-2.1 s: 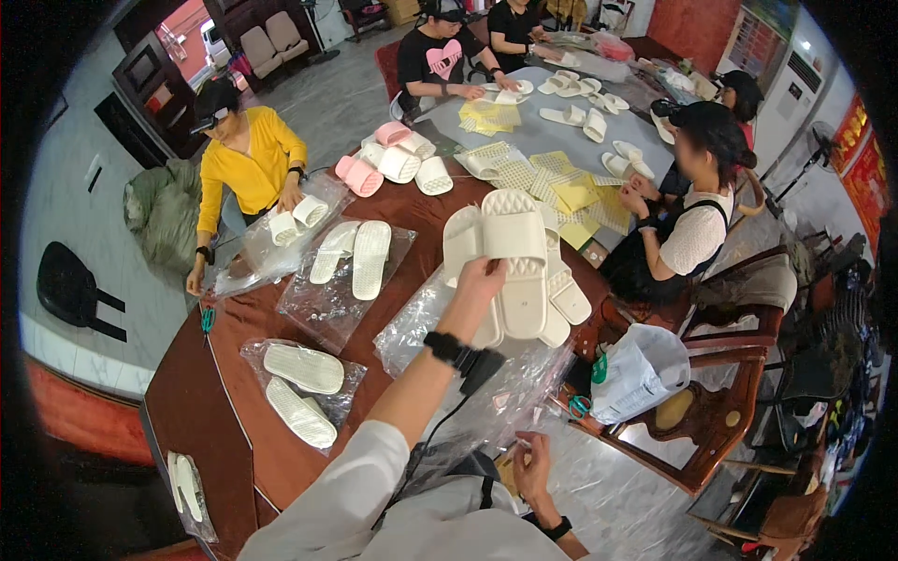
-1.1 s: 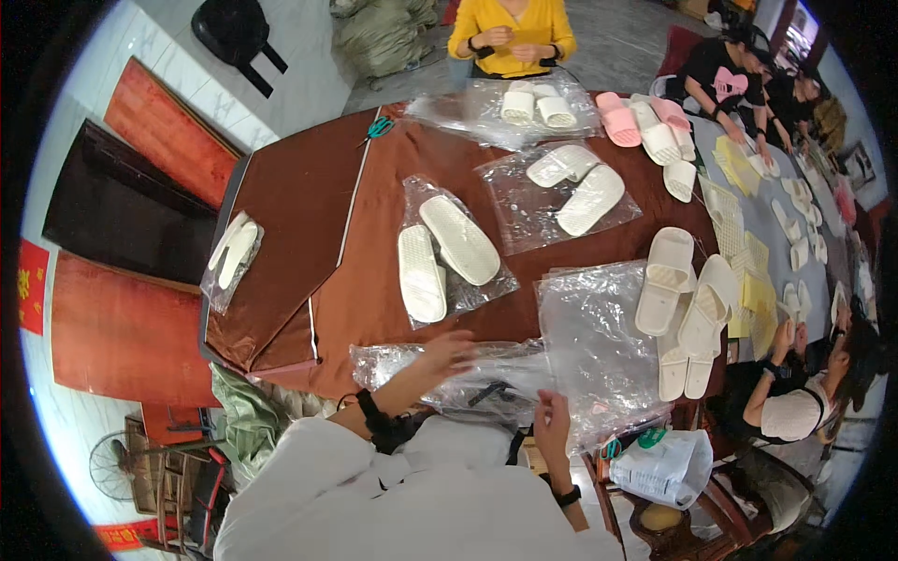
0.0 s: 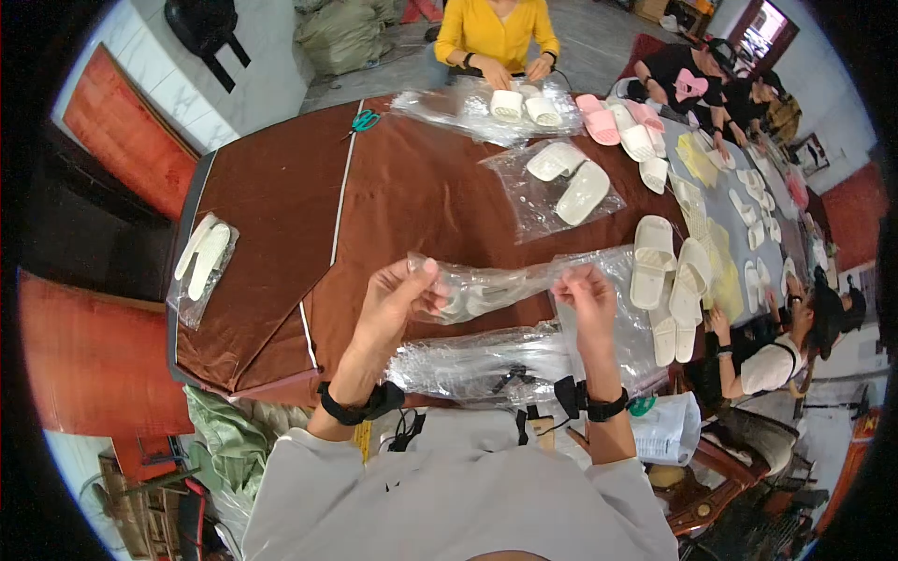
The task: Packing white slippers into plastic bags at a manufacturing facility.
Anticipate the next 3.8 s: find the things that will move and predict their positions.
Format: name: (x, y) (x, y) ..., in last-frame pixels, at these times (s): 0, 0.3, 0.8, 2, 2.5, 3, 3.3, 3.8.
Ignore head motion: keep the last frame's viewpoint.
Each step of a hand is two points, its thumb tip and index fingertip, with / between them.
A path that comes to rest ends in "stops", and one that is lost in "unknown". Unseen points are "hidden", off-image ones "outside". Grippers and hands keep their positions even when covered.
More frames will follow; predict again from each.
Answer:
clear plastic bag: (498, 288) (556, 307) (598, 292) (592, 324) (595, 324) stops
white slipper: (500, 289) (504, 331) stops
white slipper: (456, 300) (459, 342) (449, 348) stops
left hand: (429, 262)/(437, 280) (494, 223)/(501, 244) (509, 200)/(519, 209) (551, 335)/(535, 320) (563, 319)/(557, 312) (573, 303)/(559, 302) (437, 310)/(432, 299) (445, 371)/(449, 371)
right hand: (568, 274)/(566, 280) (640, 292)/(640, 283) (646, 321)/(640, 332) (619, 345)/(645, 336) (625, 378)/(622, 380) (644, 371)/(637, 380) (642, 381)/(649, 378) (513, 361)/(515, 355)

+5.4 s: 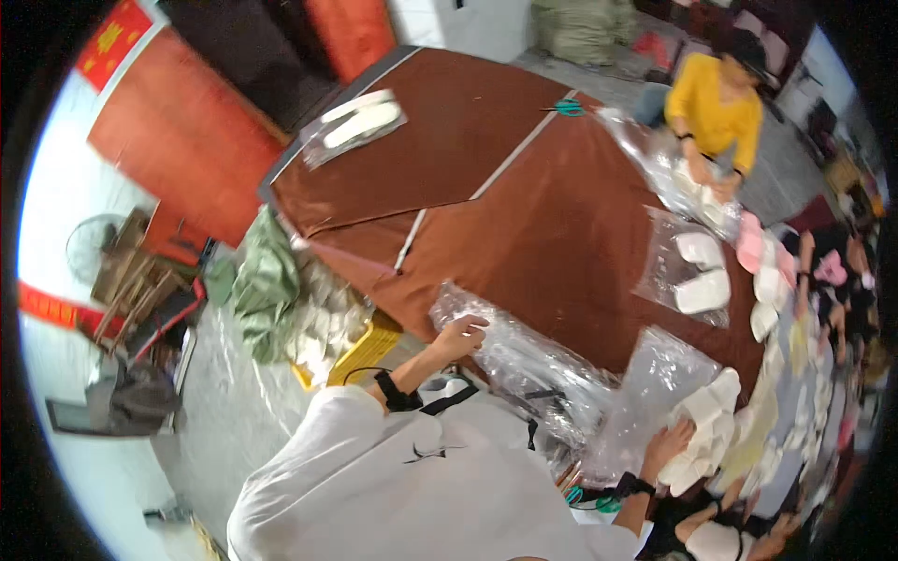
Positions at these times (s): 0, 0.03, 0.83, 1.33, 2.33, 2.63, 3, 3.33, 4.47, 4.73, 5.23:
green woven sack: (265, 285) (265, 285) (265, 285) (265, 285) (265, 285) (276, 279) (262, 299) (204, 358) (290, 367) stops
left hand: (485, 336)/(489, 325) (479, 338)/(483, 327) (312, 352)/(316, 344) (296, 361)/(301, 355) (271, 312)/(246, 282) (280, 325)/(273, 301) (224, 324)/(220, 312) (183, 404)/(178, 401) (280, 335)/(275, 340) (285, 322)/(281, 327) (295, 325)/(289, 330)
right hand: (670, 431)/(689, 418) (669, 429)/(688, 416) (534, 489)/(536, 484) (476, 486)/(477, 486) (366, 434)/(366, 431) (360, 452)/(359, 449) (357, 451)/(357, 446) (343, 421)/(344, 417) (352, 316)/(381, 310) (350, 313)/(381, 311) (350, 307)/(367, 295)

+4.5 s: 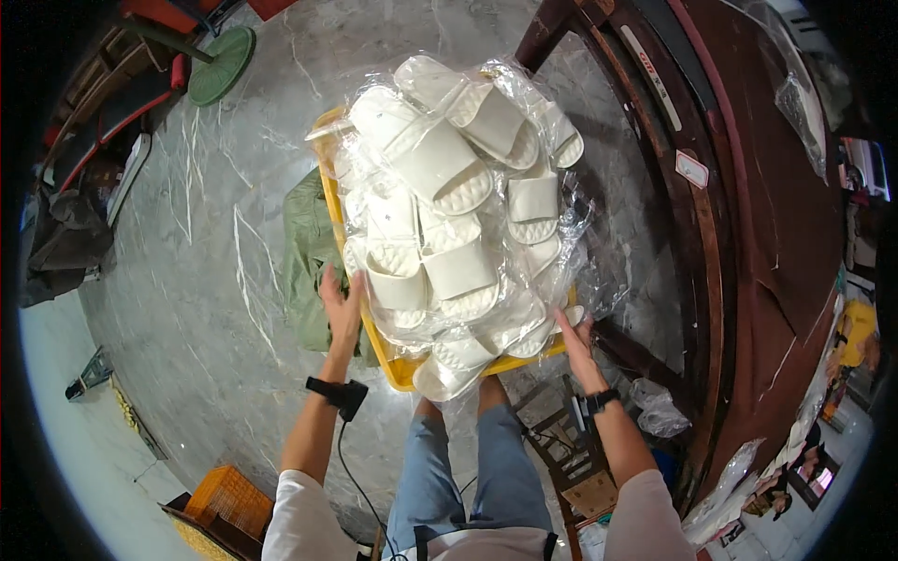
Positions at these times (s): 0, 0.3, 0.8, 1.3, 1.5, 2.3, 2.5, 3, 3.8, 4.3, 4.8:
bunch of bagged white slippers: (438, 259) (438, 259) (456, 271) (449, 281) (475, 273) (522, 357) (561, 384) hidden (792, 426) (795, 447) (795, 447)
left hand: (357, 275)/(327, 265) (386, 256)/(353, 246) (414, 276)/(372, 257) (410, 282)/(388, 266) (442, 281)/(420, 259) (477, 410)/(435, 362) (529, 503)/(458, 426) unknown
right hand: (557, 316)/(582, 307) (549, 302)/(574, 300) (549, 289)/(581, 278) (505, 271)/(508, 270) (508, 277)/(500, 271) (548, 353)/(546, 335) (579, 380)/(589, 363) unknown

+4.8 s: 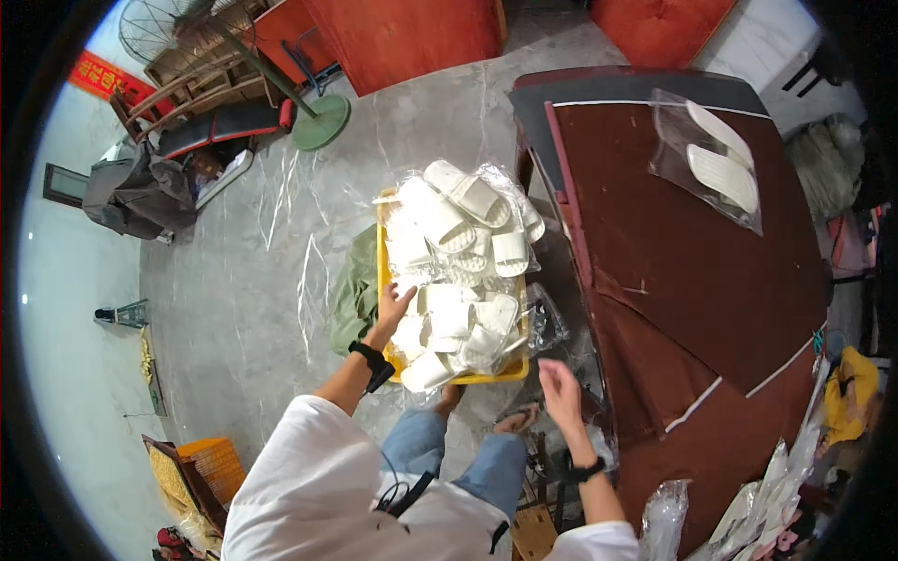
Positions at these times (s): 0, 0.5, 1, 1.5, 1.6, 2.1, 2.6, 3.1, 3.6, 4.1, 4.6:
bunch of bagged white slippers: (463, 217) (469, 218) (456, 227) (458, 261) (452, 259) (446, 255) (447, 259) (467, 237) (679, 346) (699, 425) (691, 405)
left hand: (417, 288)/(398, 284) (419, 229)/(384, 234) (412, 249)/(392, 247) (410, 302)/(406, 291) (407, 303)/(405, 290) (400, 298)/(399, 289) (375, 302)/(379, 296) (395, 243)/(406, 238) (612, 288)/(625, 286) (696, 392)/(701, 378) (672, 364)/(675, 357)
right hand: (547, 373)/(547, 364) (532, 220)/(566, 222) (509, 245)/(521, 243) (511, 262)/(514, 264) (505, 262)/(506, 263) (498, 276)/(495, 274) (488, 285)/(485, 283) (527, 291)/(528, 276) (683, 408)/(688, 394) (681, 459)/(685, 459) (671, 462)/(666, 470)

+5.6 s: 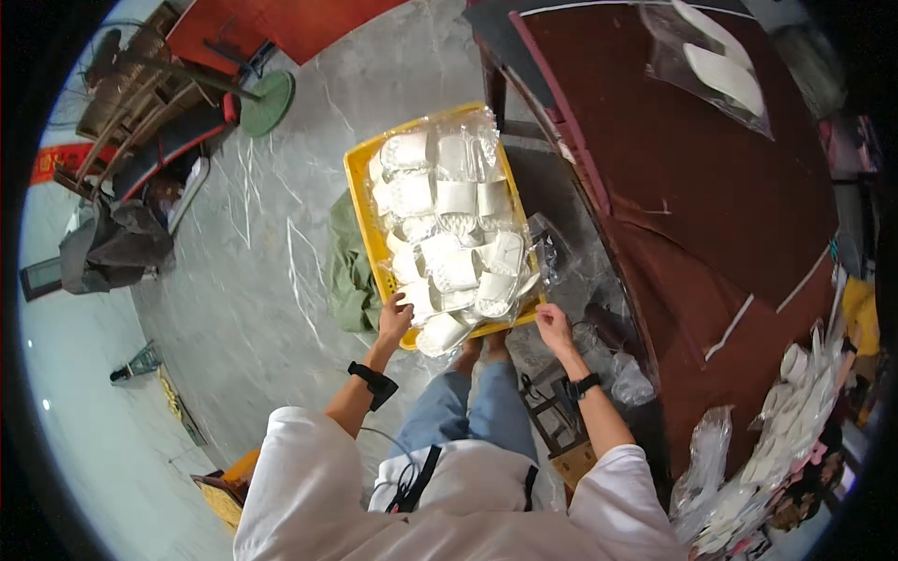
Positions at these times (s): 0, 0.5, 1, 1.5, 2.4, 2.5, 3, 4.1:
bunch of bagged white slippers: (463, 280) (468, 286) (463, 289) (465, 287) (437, 293) (451, 290) (544, 269) (806, 361)
left hand: (412, 306)/(406, 295) (426, 277)/(394, 269) (421, 271)/(395, 280) (424, 287)/(413, 274) (396, 328)/(399, 325) (391, 328)/(392, 319) (314, 282)/(309, 233) (789, 370)/(790, 359)
right hand: (532, 315)/(537, 309) (520, 291)/(531, 289) (507, 318)/(514, 319) (502, 295)/(503, 299) (477, 340)/(466, 334) (488, 342)/(474, 331) (629, 488)/(594, 424) (808, 416)/(809, 411)

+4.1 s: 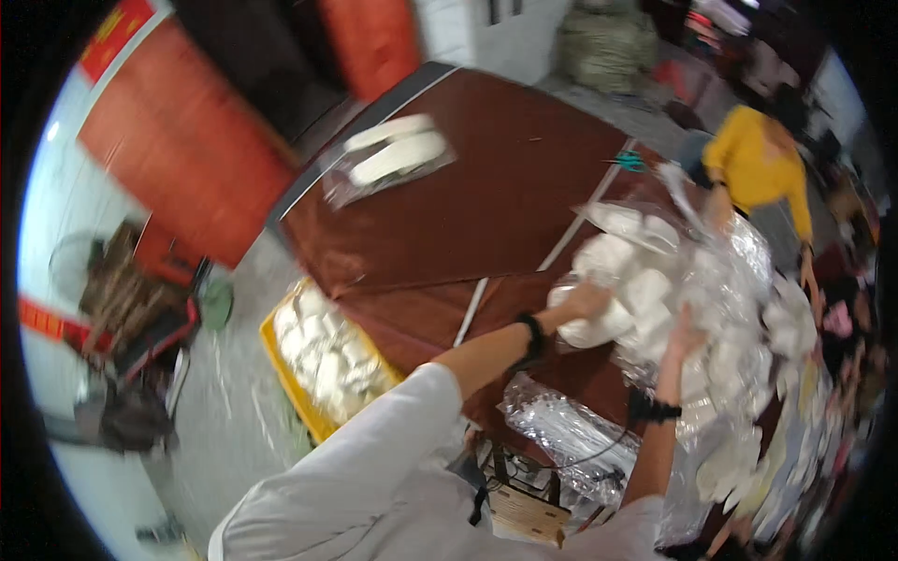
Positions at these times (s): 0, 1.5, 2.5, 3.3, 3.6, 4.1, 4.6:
bunch of bagged white slippers: (624, 280) hidden hidden hidden (571, 294) stops
bunch of bagged white slippers: (312, 330) (312, 330) (309, 336) (302, 351) (283, 347) (270, 314) (488, 233)
left hand: (605, 304)/(604, 295) (293, 367)/(283, 379) (299, 372)/(296, 377) (291, 379)/(295, 382) (271, 387)/(275, 391) (243, 372)/(248, 376) (412, 286)/(418, 285)
right hand: (691, 314)/(702, 310) (341, 346)/(359, 338) (331, 338)/(353, 338) (320, 358)/(335, 365) (307, 371)/(325, 375) (297, 361)/(301, 353) (536, 321)/(531, 315)

